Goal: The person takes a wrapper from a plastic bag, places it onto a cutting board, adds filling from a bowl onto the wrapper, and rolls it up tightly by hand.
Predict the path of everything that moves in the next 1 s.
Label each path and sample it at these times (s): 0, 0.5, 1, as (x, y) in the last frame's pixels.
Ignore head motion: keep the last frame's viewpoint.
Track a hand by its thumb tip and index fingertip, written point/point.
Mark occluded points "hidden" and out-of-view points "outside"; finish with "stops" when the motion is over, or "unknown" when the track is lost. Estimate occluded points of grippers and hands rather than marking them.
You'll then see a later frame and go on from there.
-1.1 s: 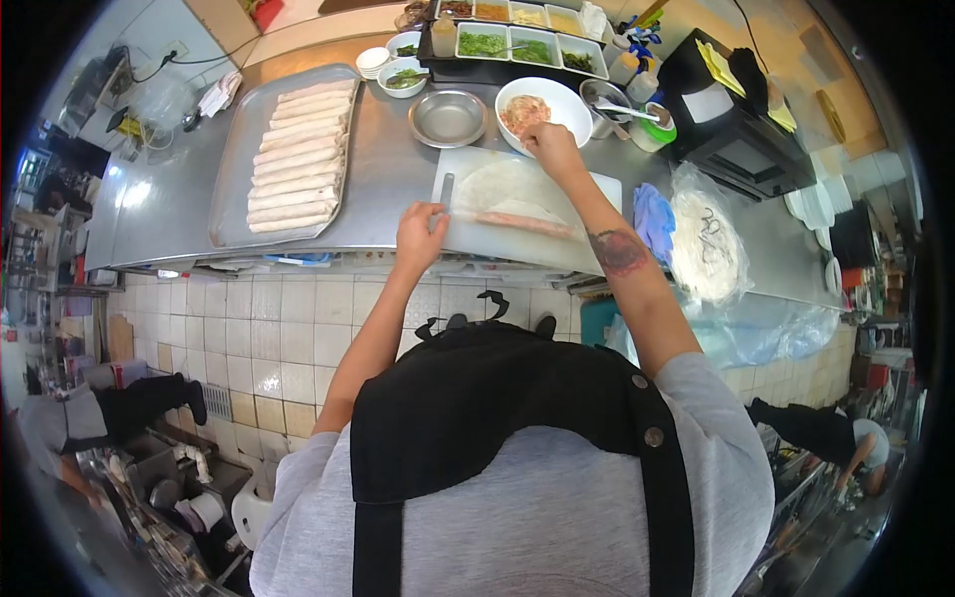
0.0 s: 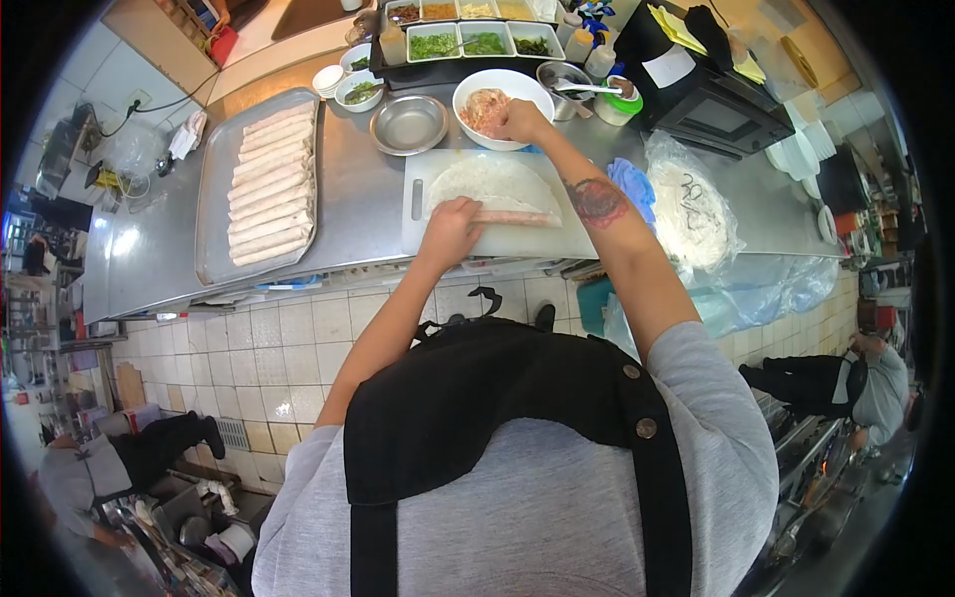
left hand: (477, 228)/(479, 209) (405, 232)/(398, 218) (431, 218)/(425, 202)
right hand: (492, 137)/(499, 130) (489, 131)/(511, 122) (511, 109)/(504, 104)

